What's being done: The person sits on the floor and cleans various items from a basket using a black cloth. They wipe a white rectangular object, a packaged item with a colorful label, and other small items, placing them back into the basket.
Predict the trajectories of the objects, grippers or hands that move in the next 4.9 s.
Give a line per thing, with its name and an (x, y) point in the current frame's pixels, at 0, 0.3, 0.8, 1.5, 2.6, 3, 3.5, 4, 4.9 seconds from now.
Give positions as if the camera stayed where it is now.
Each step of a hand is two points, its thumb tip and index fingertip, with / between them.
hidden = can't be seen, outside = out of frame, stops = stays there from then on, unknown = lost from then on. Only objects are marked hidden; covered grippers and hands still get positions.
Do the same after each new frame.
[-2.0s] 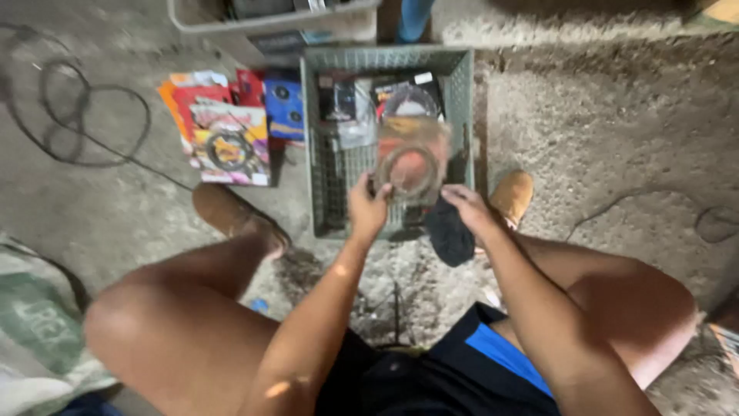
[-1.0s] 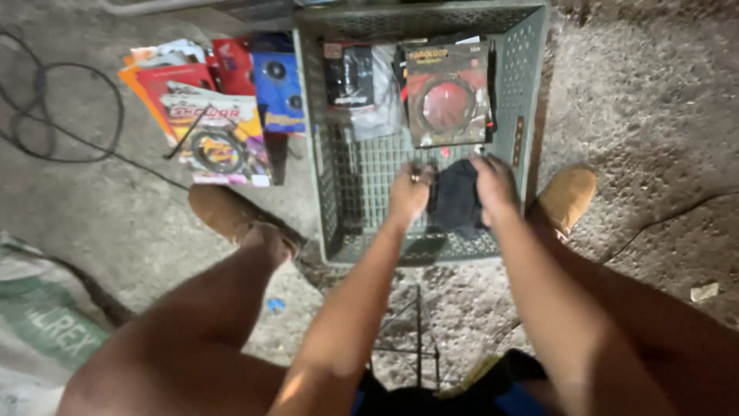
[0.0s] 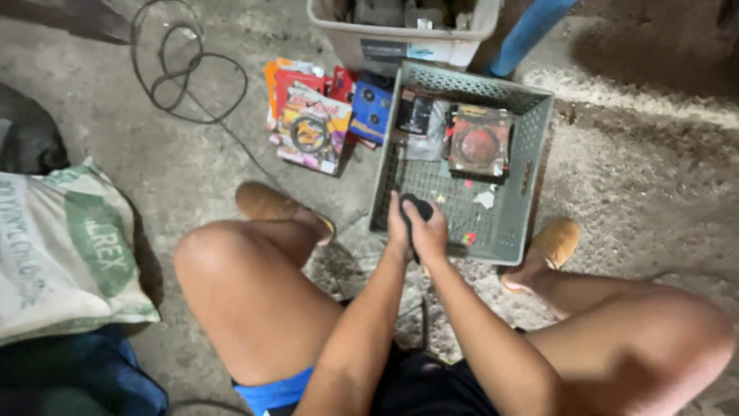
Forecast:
black cloth: (416, 210) (437, 211) (427, 215) (417, 217) stops
bunch of colorful white-backed packages: (312, 129) (312, 129) (312, 129) (312, 129) (313, 133) (370, 87) (488, 141) (496, 160) (487, 170)
long metal display hook: (312, 113) (312, 113) (312, 113) (312, 113) (323, 127) (375, 105) (483, 165) (486, 183) (451, 251)
left hand: (443, 209)/(430, 201) (449, 219)/(436, 211) (433, 217)/(426, 207) (333, 161)/(331, 163) (319, 159)/(316, 141) (367, 170)/(369, 132) (469, 222)/(482, 185) (476, 228)/(489, 184) (490, 147)/(476, 111)
right hand: (404, 204)/(414, 204) (437, 204)/(449, 210) (451, 209)/(455, 211) (347, 152)/(344, 150) (356, 130)/(362, 122) (404, 112)/(433, 71) (511, 150)/(536, 125) (531, 162)/(553, 155) (531, 171)/(538, 152)

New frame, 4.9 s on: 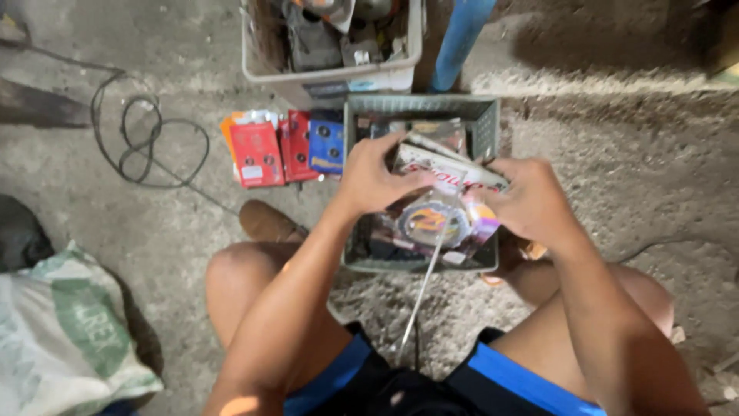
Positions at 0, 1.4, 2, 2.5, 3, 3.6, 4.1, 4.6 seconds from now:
bunch of colorful white-backed packages: (442, 199) (420, 173) (427, 184) (449, 205) (459, 235) (453, 178) (440, 179) (445, 193)
long metal display hook: (425, 283) (462, 251) (463, 252) (473, 212) (456, 226) (450, 178) (434, 172) (431, 198)
left hand: (430, 184)/(412, 152) (458, 201)/(452, 196) (452, 200)/(446, 197) (447, 223)/(452, 212) (436, 222)/(442, 209) (446, 214)/(413, 123) (470, 230)/(448, 134) (473, 281)/(463, 153)
right hand: (476, 198)/(478, 179) (461, 202)/(458, 163) (459, 197)/(465, 122) (476, 137)/(478, 123) (490, 135)/(493, 140) (539, 103)/(533, 123) (516, 118)/(510, 141) (502, 128)/(498, 123)

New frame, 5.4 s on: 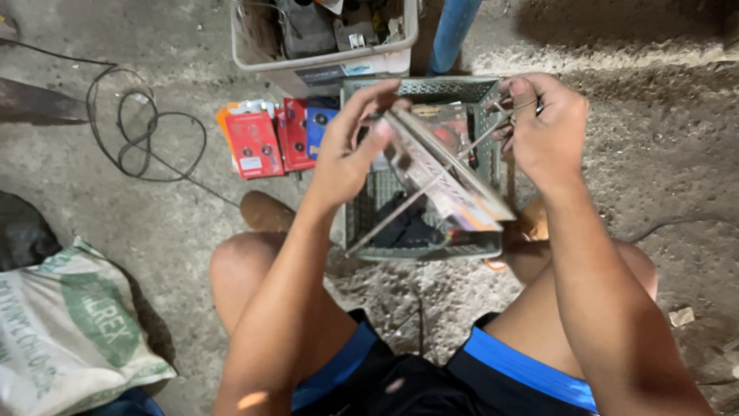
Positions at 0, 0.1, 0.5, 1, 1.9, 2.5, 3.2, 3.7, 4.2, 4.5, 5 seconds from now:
bunch of colorful white-backed packages: (445, 173) (447, 177) (449, 180) (440, 194) (411, 190) (417, 204) (412, 212) (404, 212) (404, 219) (405, 219) (413, 219)
long metal display hook: (433, 180) (431, 181) (436, 186) (425, 198) (407, 201) (410, 213) (407, 213) (395, 215) (398, 211) (397, 212) (415, 205)
left hand: (394, 126)/(398, 83) (390, 118)/(406, 108) (393, 120)/(405, 112) (396, 123)/(411, 130) (368, 111)/(385, 149) (345, 119)/(399, 145) (326, 110)/(372, 161) (326, 106)/(368, 158) (323, 103)/(361, 157) (327, 103)/(358, 155) (342, 107)/(370, 157)
right hand: (510, 83)/(500, 85) (510, 79)/(498, 85) (511, 77)/(503, 85) (495, 92)/(485, 93) (471, 113)/(466, 116) (492, 104)/(478, 118) (470, 108)/(466, 119) (447, 132)/(458, 124) (455, 125)/(460, 123) (454, 137)/(456, 122) (464, 127)/(471, 125)

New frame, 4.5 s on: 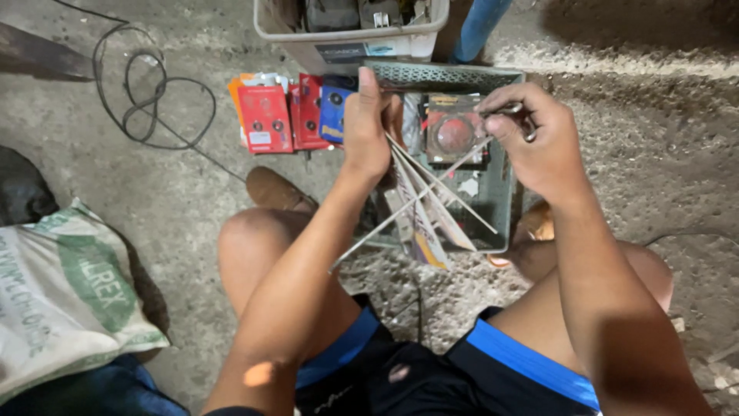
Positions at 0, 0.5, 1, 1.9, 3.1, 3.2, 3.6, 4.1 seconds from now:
bunch of colorful white-backed packages: (427, 205) (435, 205) (434, 195) (448, 177) (455, 177) (451, 177) (434, 191) (429, 191)
long metal display hook: (418, 196) (435, 192) (456, 173) (473, 157) (504, 149) (495, 149) (512, 147) (486, 161)
left hand: (360, 76)/(385, 134) (376, 81)/(396, 138) (380, 77)/(408, 137) (427, 146)/(429, 132) (458, 192)/(440, 162) (456, 192)/(433, 157) (432, 191)/(431, 170) (426, 204)/(426, 182)
right hand: (486, 124)/(490, 109) (496, 115)/(503, 113) (528, 93)/(532, 84) (511, 132)/(506, 121) (537, 116)/(543, 107) (523, 116)/(537, 100) (561, 102)/(569, 95) (520, 127)/(533, 113)

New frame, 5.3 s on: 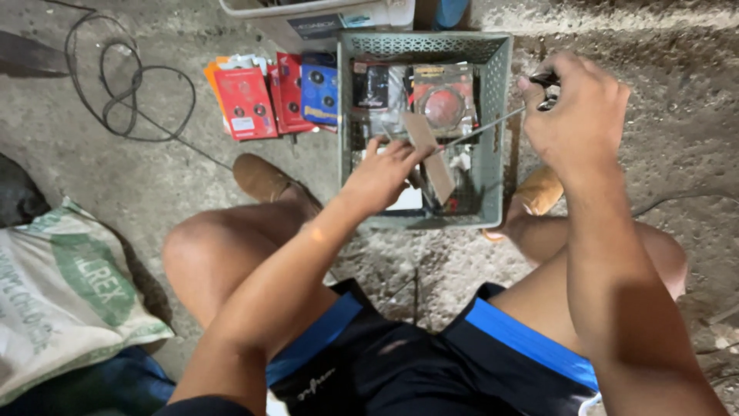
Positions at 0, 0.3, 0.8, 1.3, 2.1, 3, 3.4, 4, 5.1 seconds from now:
bunch of colorful white-backed packages: (421, 168) (420, 170) (419, 168) (422, 167) (399, 173) (392, 168) (398, 169) (391, 166) (390, 179)
long metal display hook: (490, 125) (493, 123) (496, 121) (489, 126) (496, 119) (476, 134) (470, 171) (516, 123) (395, 70)
left hand: (410, 180)/(429, 146) (415, 183)/(420, 142) (401, 177)/(426, 152) (402, 175)/(399, 176) (415, 180)/(419, 177) (410, 189)/(410, 189) (413, 186)/(412, 187) (408, 196)/(399, 191) (403, 116)/(409, 125)
right hand: (536, 83)/(543, 83) (544, 79)/(548, 78) (544, 75)/(551, 73) (535, 82)/(541, 76) (537, 77)/(548, 66) (476, 93)/(498, 87) (454, 134)/(463, 145) (526, 90)/(538, 78) (447, 91)/(467, 61)

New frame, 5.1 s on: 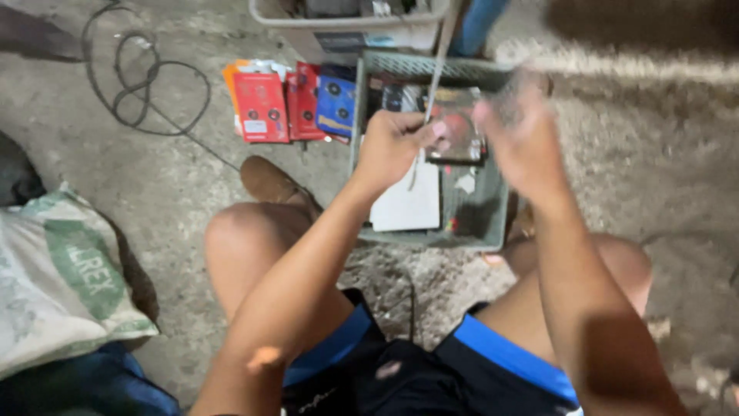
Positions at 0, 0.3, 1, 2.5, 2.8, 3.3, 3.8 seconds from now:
bunch of colorful white-backed packages: (408, 196) (408, 196) (408, 196) (408, 196) (408, 196) (396, 180) (403, 185)
long metal display hook: (434, 87) outside (401, 15) hidden hidden hidden hidden
left hand: (438, 129)/(441, 139) (418, 50)/(418, 51) (415, 39)/(411, 48) (449, 108)/(448, 110) (395, 159)/(377, 153) (379, 190)/(365, 192) (379, 191)/(376, 198)
right hand: (482, 110)/(501, 84) (412, 125)/(400, 139) (414, 50)/(407, 68) (458, 110)/(444, 99) (462, 180)/(460, 184) (442, 219)/(443, 213) (430, 240)/(437, 235)

